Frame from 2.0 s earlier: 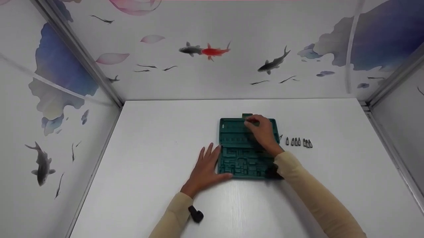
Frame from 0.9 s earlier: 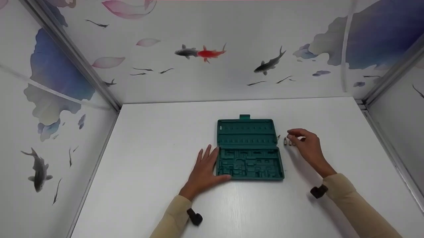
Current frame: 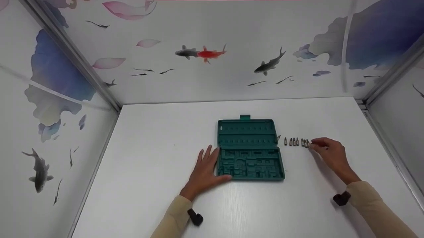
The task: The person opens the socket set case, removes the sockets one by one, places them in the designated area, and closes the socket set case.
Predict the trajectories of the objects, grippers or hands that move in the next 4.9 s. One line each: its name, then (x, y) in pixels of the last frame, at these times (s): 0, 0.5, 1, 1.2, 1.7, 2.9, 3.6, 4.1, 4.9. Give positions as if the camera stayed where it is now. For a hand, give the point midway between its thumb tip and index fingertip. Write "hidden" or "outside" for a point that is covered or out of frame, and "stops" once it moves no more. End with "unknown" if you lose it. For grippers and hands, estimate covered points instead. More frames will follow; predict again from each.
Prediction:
right hand: (313, 143) (315, 144) (313, 144) (313, 144) (308, 137) (257, 131) (236, 129) (227, 129) (224, 127)

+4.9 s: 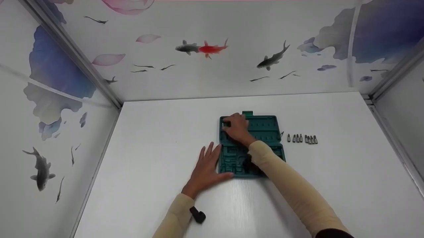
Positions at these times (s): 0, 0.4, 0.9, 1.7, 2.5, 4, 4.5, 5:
small metal bit socket: (223, 124) (223, 124) (223, 124) (223, 122) (254, 114) (327, 137) (319, 139) (319, 139)
right hand: (226, 124) (226, 124) (227, 124) (226, 124) (257, 115) (327, 138) (321, 141) (321, 140)

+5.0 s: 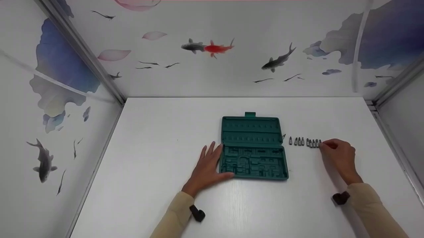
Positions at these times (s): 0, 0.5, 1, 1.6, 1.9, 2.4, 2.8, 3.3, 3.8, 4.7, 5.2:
green plastic socket set case: (254, 148) (254, 148) (254, 148) (254, 148) (253, 147) (254, 146) (254, 146) (255, 149) (255, 151) (254, 157) (254, 160)
right hand: (323, 144) (318, 137) (294, 129) (281, 122) (280, 122) (283, 116) (287, 116) (292, 123) (293, 127) (293, 141) (293, 152)

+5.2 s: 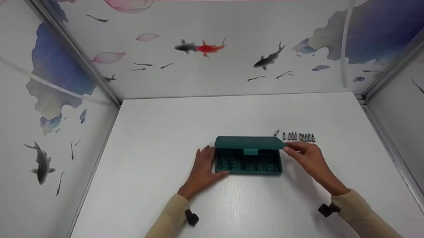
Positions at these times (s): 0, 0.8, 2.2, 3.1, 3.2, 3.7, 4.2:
left hand: (225, 160) (222, 153) stops
right hand: (286, 146) (285, 154) (279, 158) (254, 161) (251, 161) (246, 159) (247, 158)

